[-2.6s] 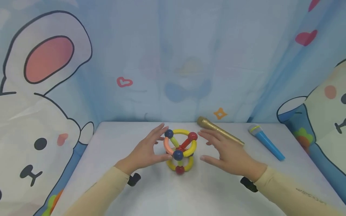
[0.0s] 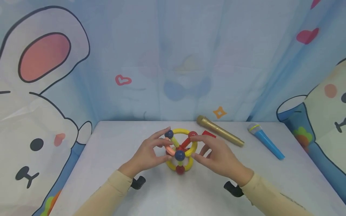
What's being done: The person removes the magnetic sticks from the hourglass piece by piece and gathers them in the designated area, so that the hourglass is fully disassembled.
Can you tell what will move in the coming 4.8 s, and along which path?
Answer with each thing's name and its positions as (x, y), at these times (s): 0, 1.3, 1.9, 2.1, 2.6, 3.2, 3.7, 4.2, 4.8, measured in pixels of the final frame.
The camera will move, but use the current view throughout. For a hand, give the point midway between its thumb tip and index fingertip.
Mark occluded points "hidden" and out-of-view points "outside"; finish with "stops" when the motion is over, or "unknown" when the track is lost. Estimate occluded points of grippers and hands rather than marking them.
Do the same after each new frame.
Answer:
orange curved magnetic stick: (169, 149) (170, 150) (169, 149) (169, 149) (169, 150) (167, 152) (151, 160) (141, 162) (131, 164)
left hand: (182, 150) (185, 152) (184, 153) (184, 153) (184, 154) (182, 155) (168, 159) (156, 162) (147, 162)
right hand: (200, 148) (190, 155) stops

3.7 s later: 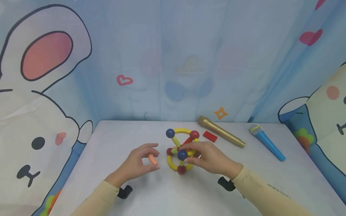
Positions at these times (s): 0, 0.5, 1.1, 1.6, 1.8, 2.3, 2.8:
orange curved magnetic stick: (152, 160) (142, 162) (132, 164) (132, 168) hidden hidden hidden
left hand: (169, 160) (157, 162) (148, 162) (160, 144) (177, 134) (185, 136) (187, 141)
right hand: (192, 155) (192, 155) (192, 156) (191, 156) (191, 155) (197, 148) (202, 142)

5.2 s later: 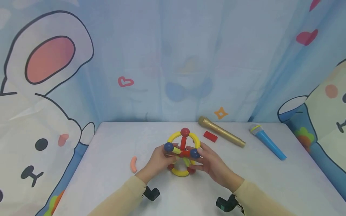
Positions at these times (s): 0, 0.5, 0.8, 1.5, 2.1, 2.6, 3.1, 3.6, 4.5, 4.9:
blue magnetic ball: (169, 147) (169, 149) (171, 154) (173, 158) (174, 158) (174, 158) (174, 158) (174, 158) (179, 158) (183, 157)
yellow curved magnetic stick: (174, 136) (173, 137) (170, 141) (169, 144) (169, 145) (170, 141) (170, 144) (168, 145) (169, 147) (170, 149)
left hand: (188, 150) (188, 152) (189, 155) (182, 152) (188, 157) (189, 157) (188, 156) (183, 149) (188, 158) (189, 157)

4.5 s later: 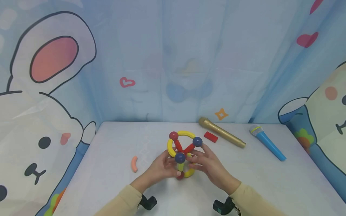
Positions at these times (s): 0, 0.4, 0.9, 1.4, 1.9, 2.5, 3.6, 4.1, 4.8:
blue magnetic ball: (180, 158) (183, 157) (188, 156) (191, 157) stops
yellow curved magnetic stick: (170, 147) (171, 148) (174, 151) (176, 153) stops
left hand: (189, 158) (190, 157) (191, 155) (178, 149) (185, 150) (189, 155) stops
right hand: (201, 147) (201, 147) (202, 145) (202, 147) (203, 150) (196, 155) stops

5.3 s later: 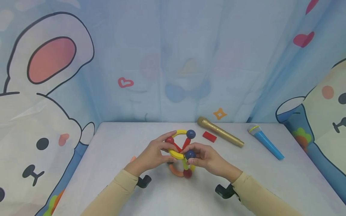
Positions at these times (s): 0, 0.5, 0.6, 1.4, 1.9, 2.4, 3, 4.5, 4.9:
blue magnetic ball: (190, 155) (190, 155) (190, 155) (220, 146) (230, 149) stops
right hand: (195, 155) (195, 154) (195, 154) (224, 146) (236, 148) (236, 148) (239, 143) (195, 133) (195, 132)

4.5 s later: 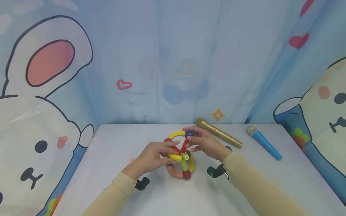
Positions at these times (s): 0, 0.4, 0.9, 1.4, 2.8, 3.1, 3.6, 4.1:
yellow curved magnetic stick: (175, 157) (175, 158) (174, 161) (164, 163) (137, 169) (136, 168) (135, 168) hidden
left hand: (187, 157) (187, 158) (187, 160) (178, 163) (152, 169) (150, 167) (157, 155) (185, 142)

